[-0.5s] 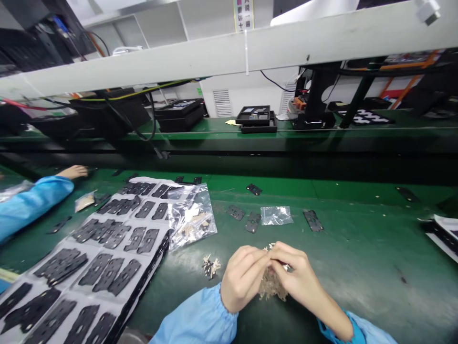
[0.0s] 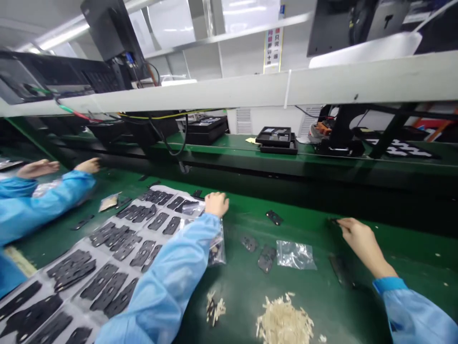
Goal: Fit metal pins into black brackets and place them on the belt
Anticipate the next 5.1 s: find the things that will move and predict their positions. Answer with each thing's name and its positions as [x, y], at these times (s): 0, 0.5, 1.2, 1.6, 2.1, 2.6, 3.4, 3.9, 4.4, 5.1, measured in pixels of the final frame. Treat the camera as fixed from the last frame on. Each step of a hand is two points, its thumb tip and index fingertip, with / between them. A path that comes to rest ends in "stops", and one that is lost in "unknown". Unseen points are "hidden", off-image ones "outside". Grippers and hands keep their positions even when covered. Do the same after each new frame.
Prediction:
black bracket: [334, 223] [354, 228] [354, 228] [354, 228] [354, 228] [354, 228] [354, 228] hidden hidden hidden
black bracket: hidden [226, 187] [344, 327] outside [279, 312] [256, 268] [232, 223] stops
large clear bag of parts: [213, 244] [213, 244] [213, 244] [213, 244] [213, 244] [213, 244] [183, 229] [179, 233] [171, 241] [151, 260]
small clear bag of pins: hidden hidden hidden hidden hidden hidden hidden [194, 241] [198, 241] [204, 298]
left hand: [231, 201]/[230, 200] [229, 185]/[227, 183] [279, 280]/[288, 261] [281, 297]/[295, 331] [271, 279]/[270, 289] [254, 206]/[250, 203] [173, 209]/[177, 208] [174, 234]/[177, 230] unknown
right hand: [342, 226]/[335, 223] [343, 234]/[337, 232] [321, 293]/[310, 285] [301, 323]/[290, 325] [308, 287]/[300, 278] [313, 288]/[308, 283] [204, 271]/[210, 255] [195, 253]/[199, 240] [206, 263]/[198, 246] [212, 300]/[215, 290]

